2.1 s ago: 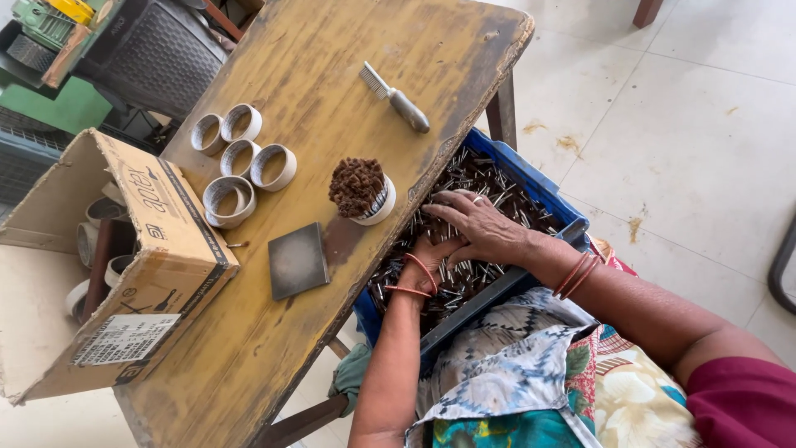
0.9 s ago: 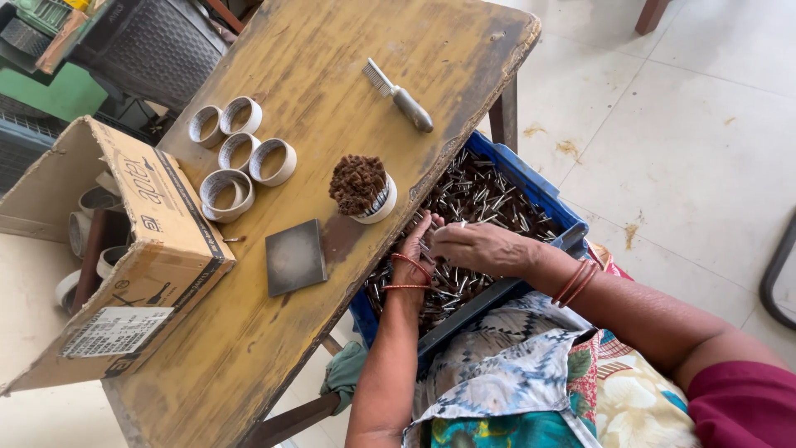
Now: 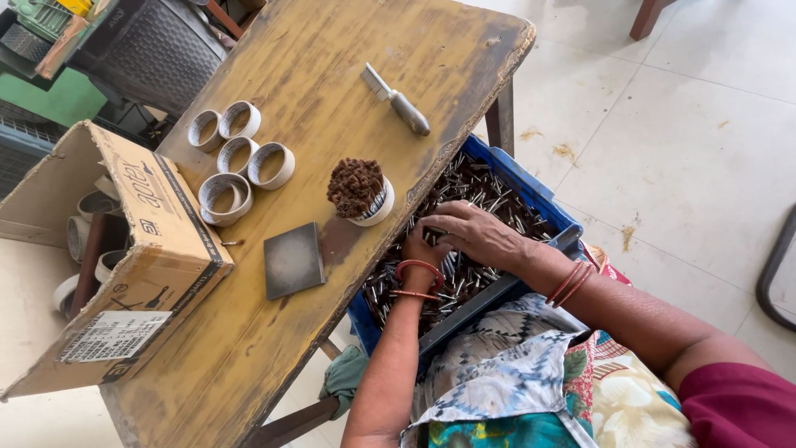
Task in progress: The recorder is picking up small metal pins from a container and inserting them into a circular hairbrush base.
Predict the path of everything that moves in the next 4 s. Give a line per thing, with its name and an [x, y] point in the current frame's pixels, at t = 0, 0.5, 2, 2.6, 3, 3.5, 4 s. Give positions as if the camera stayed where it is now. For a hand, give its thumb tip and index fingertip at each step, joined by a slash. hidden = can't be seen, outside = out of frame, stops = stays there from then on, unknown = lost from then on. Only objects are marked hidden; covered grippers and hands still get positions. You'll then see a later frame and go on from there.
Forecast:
left hand: [451, 243]/[433, 223] [429, 220]/[441, 219] [452, 236]/[445, 221] [451, 237]/[442, 222] [442, 226]/[441, 218] [450, 236]/[447, 223] [443, 227]/[444, 215]
right hand: [443, 244]/[430, 230] [439, 247]/[434, 234] [445, 236]/[436, 230] [440, 239]/[434, 229] [453, 204]/[452, 200] [446, 236]/[440, 230] [454, 220]/[432, 200]

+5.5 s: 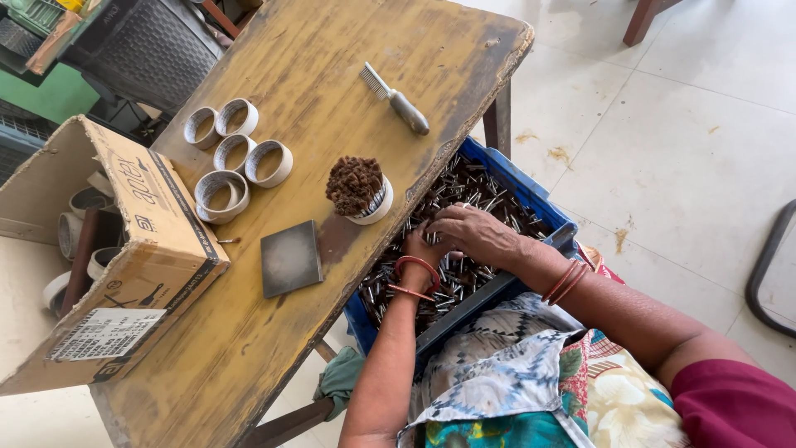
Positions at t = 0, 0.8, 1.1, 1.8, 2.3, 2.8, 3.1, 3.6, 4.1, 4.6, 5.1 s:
bunch of metal pins with brown bristle tips: [432, 236] [428, 238] [432, 239] [432, 234] [442, 228] [445, 235] [446, 237] [440, 229] [450, 254] [434, 237] [423, 236]
left hand: [452, 237]/[446, 217] [429, 220]/[433, 221] [428, 219]/[437, 214] [449, 231]/[449, 217] [456, 225]/[451, 213] [467, 238]/[461, 225] [459, 226]/[457, 218] [462, 236]/[456, 222] [456, 239]/[457, 223] [431, 217]/[442, 219] [431, 220]/[437, 216]
right hand: [444, 248]/[429, 230] [452, 271]/[434, 268] [440, 262]/[428, 242] [445, 256]/[432, 243] [460, 230]/[453, 219] [455, 240]/[447, 214] [469, 228]/[462, 216] [457, 240]/[449, 228] [447, 277]/[427, 220] [453, 274]/[429, 270] [435, 278]/[427, 252]

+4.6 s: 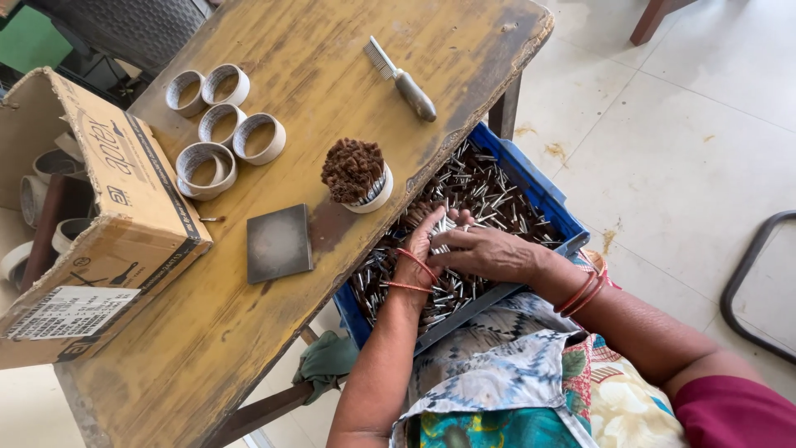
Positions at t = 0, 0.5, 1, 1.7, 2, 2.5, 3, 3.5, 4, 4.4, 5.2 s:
bunch of metal pins with brown bristle tips: [438, 228] [426, 226] [441, 242] [436, 241] [444, 232] [442, 230] [443, 244] [431, 231] [426, 223] [437, 224] [433, 211]
left hand: [437, 207]/[447, 209] [437, 210]/[442, 206] [466, 249]/[465, 223] [431, 220]/[443, 210] [448, 218]/[455, 211] [464, 228]/[463, 215] [464, 246]/[458, 213] [455, 236]/[447, 222] [431, 254]/[425, 241] [450, 225]/[445, 211] [445, 205]/[447, 196]
right hand: [457, 268]/[433, 262] [440, 271]/[433, 244] [449, 266]/[421, 228] [448, 265]/[433, 258] [461, 211]/[458, 204] [462, 208]/[451, 193] [453, 270]/[423, 218] [453, 247]/[441, 227] [466, 230]/[455, 220] [465, 239]/[454, 221] [458, 220]/[456, 208]

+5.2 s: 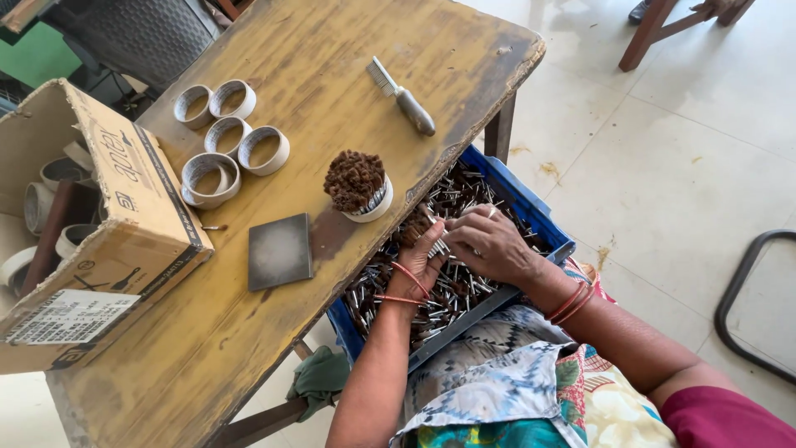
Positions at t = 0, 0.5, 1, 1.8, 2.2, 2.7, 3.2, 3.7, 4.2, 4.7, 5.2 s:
bunch of metal pins with brown bristle tips: [425, 233] [454, 244] [439, 240] [434, 237] [404, 243] [293, 203] [264, 206] [265, 228] [337, 220] [329, 214] hidden
left hand: [438, 227]/[439, 218] [463, 250]/[441, 202] [455, 238]/[457, 223] [463, 247]/[449, 225] [430, 258]/[396, 200] [303, 201]/[309, 201] [286, 200]/[299, 197] [300, 204]/[239, 161] [355, 246]/[271, 154] [360, 234]/[292, 159] [356, 227]/[289, 160]
right hand: [450, 243]/[448, 231] [447, 239]/[446, 228] [456, 228]/[457, 223] [455, 266]/[444, 201] [419, 248]/[401, 229] [337, 211]/[333, 201] [317, 221]/[298, 183] [266, 253]/[240, 224] [329, 228]/[322, 221] [350, 219]/[328, 221] [330, 245]/[290, 182]

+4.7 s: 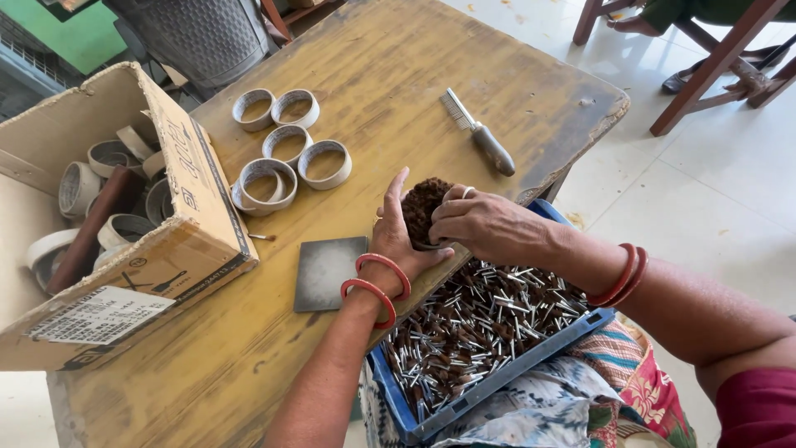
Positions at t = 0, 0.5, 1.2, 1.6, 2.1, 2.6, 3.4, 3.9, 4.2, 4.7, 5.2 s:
left hand: [452, 255]/[396, 171] [451, 248]/[392, 171] [459, 255]/[405, 170] [554, 244]/[560, 218] [527, 318]/[534, 242] [498, 285]/[507, 276] [491, 252]/[500, 261] [518, 288]/[506, 274] [490, 256]/[500, 265] [515, 275]/[509, 271] [507, 281]/[497, 264]
right hand: [454, 239]/[434, 238] [434, 263]/[405, 193] [495, 246]/[478, 185] [545, 286]/[538, 285] [557, 311]/[583, 313] [549, 313]/[576, 318] [510, 280]/[504, 263] [518, 276]/[509, 268] [512, 290]/[506, 278] [527, 263]/[521, 254] [513, 281]/[507, 266]

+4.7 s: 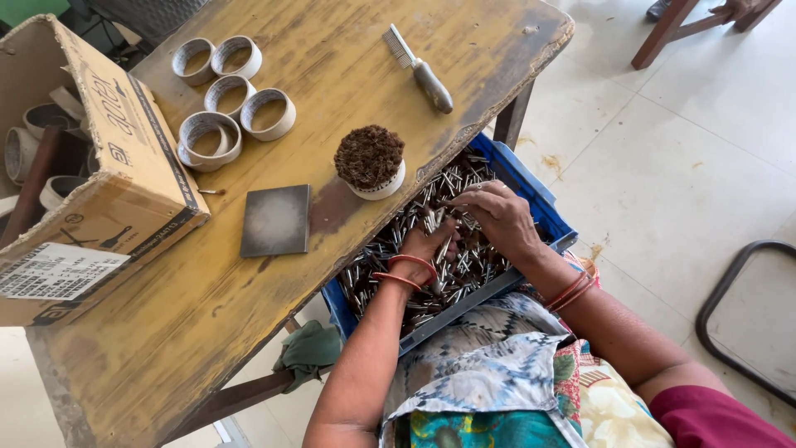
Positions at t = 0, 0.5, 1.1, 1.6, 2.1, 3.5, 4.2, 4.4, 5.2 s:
small bunch of metal pins with brown bristle tips: [437, 227] [437, 231] [437, 219] [428, 218] [436, 223] [426, 224] [427, 226] [440, 242] [439, 228]
left hand: [455, 224]/[453, 221] [452, 231]/[443, 215] [453, 217]/[449, 212] [442, 206]/[449, 212] [459, 229]/[449, 218] [441, 213]/[447, 212] [434, 209]/[438, 203] [455, 229]/[457, 212] [454, 230]/[453, 219]
right hand: [459, 211]/[452, 202] [445, 231]/[437, 216] [456, 213]/[454, 194] [458, 222]/[449, 213] [457, 225]/[448, 217] [440, 241]/[435, 228] [440, 247]/[429, 216] [439, 259]/[420, 202] [444, 234]/[436, 222]

